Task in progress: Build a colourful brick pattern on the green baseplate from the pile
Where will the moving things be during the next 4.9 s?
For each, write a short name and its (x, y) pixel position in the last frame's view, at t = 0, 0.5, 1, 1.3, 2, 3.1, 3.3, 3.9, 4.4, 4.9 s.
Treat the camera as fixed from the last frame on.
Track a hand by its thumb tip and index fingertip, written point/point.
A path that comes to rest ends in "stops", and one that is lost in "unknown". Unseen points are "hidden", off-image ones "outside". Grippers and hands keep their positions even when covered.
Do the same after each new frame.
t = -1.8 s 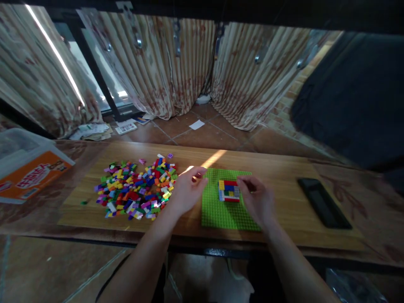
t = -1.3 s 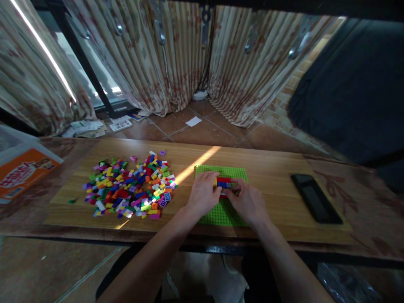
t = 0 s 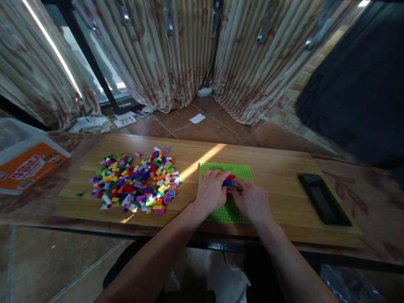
blue rectangular brick: hidden (232, 184) (232, 183) (230, 183) (241, 183) (235, 190) (236, 185) (213, 178) (212, 179) (213, 181)
grey brick: hidden hidden hidden hidden (244, 183) (238, 185) (241, 187) (235, 184) stops
left hand: (226, 187)/(232, 176) (227, 188)/(234, 177) (227, 188)/(234, 178) (225, 188)/(233, 176) (226, 187)/(232, 176) (239, 186)/(235, 184) (237, 183)/(233, 181) (211, 174)/(217, 172) (210, 174)/(215, 172) (211, 175)/(216, 175)
right hand: (233, 187)/(230, 183) (237, 186)/(236, 181) (234, 186)/(233, 182) (232, 186)/(231, 183) (242, 184)/(243, 180) (238, 188)/(235, 181) (242, 185)/(237, 180) (235, 182)/(236, 182) (237, 181)/(233, 182) (232, 183)/(232, 184)

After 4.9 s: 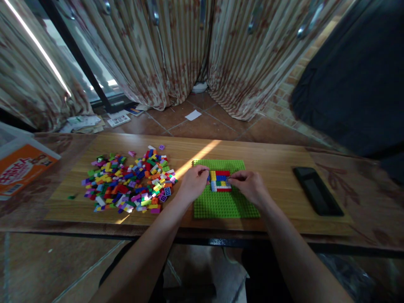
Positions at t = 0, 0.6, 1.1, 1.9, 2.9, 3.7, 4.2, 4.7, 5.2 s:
blue rectangular brick: (208, 178) (209, 178) (207, 177) (219, 180) (226, 186) stops
left hand: (207, 172)/(211, 171) (208, 173)/(211, 173) (206, 173)/(210, 170) (219, 185)/(219, 179) (208, 179)/(211, 175) (218, 181)/(211, 169) (221, 184)/(213, 170) (221, 183)/(213, 170) (214, 173)/(207, 164)
right hand: (228, 179)/(228, 180) (228, 179)/(230, 182) (237, 170)/(238, 177) (223, 184)/(220, 183) (231, 188)/(226, 186) (230, 189)/(225, 188) (230, 189)/(225, 189) (230, 190)/(224, 188) (241, 173)/(238, 174)

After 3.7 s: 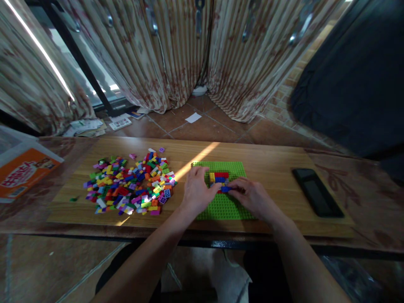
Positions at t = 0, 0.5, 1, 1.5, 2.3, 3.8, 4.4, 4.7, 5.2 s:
small red brick: hidden hidden hidden hidden hidden hidden (150, 172) (183, 176) (226, 173)
left hand: (217, 183)/(211, 171) (221, 186)/(213, 172) (220, 185)/(213, 172) (213, 176)/(207, 166) (156, 165)/(158, 163) (142, 174)/(147, 168) (158, 172)/(158, 168) (183, 183)/(188, 179) (210, 183)/(213, 172)
right hand: (230, 191)/(225, 190) (230, 191)/(224, 191) (229, 191)/(224, 190) (240, 175)/(238, 176) (180, 198)/(174, 196) (171, 196)/(167, 195) (175, 191)/(170, 189) (185, 182)/(184, 176) (226, 172)/(225, 171)

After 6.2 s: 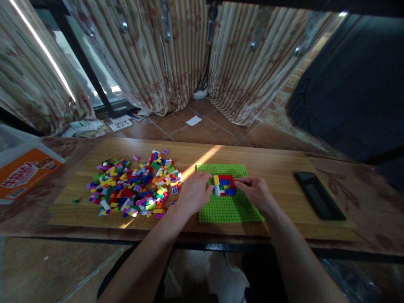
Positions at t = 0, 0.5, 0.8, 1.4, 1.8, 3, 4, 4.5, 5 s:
left hand: (212, 187)/(212, 180) (212, 186)/(212, 180) (212, 186)/(212, 181) (212, 187)/(211, 181) (212, 187)/(211, 181) (212, 188)/(213, 182) (212, 188)/(213, 182) (177, 171)/(180, 166) (160, 182)/(167, 177)
right hand: (234, 182)/(231, 182) (233, 183)/(230, 183) (233, 184)/(230, 184) (234, 181)/(232, 182) (232, 182)/(231, 184) (231, 182)/(232, 188) (229, 183)/(233, 192) (239, 174)/(239, 185) (233, 174)/(234, 185)

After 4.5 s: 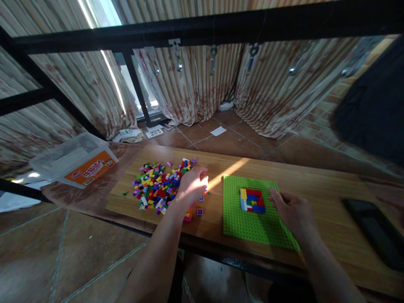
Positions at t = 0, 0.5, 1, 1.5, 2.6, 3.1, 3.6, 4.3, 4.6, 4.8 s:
left hand: (205, 178)/(208, 174) (189, 187)/(195, 183) (188, 185)/(196, 180) (193, 185)/(201, 176) (227, 195)/(235, 188) (225, 195)/(234, 190) (225, 196)/(233, 192) stops
right hand: (270, 190)/(269, 202) (264, 189)/(264, 201) (253, 192)/(253, 201) (248, 193)/(247, 201) (273, 186)/(271, 190) (263, 192)/(263, 195) (262, 193)/(263, 199) (262, 193)/(261, 197) stops

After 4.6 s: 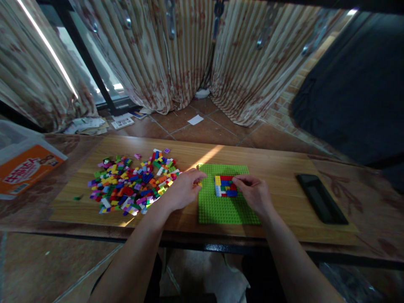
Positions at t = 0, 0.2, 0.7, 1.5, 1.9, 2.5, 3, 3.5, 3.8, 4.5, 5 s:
small yellow brick: (200, 184) (200, 184) (200, 185) (199, 185) (199, 185) (199, 185) (202, 185) (206, 185) (209, 185) (220, 185) (210, 182)

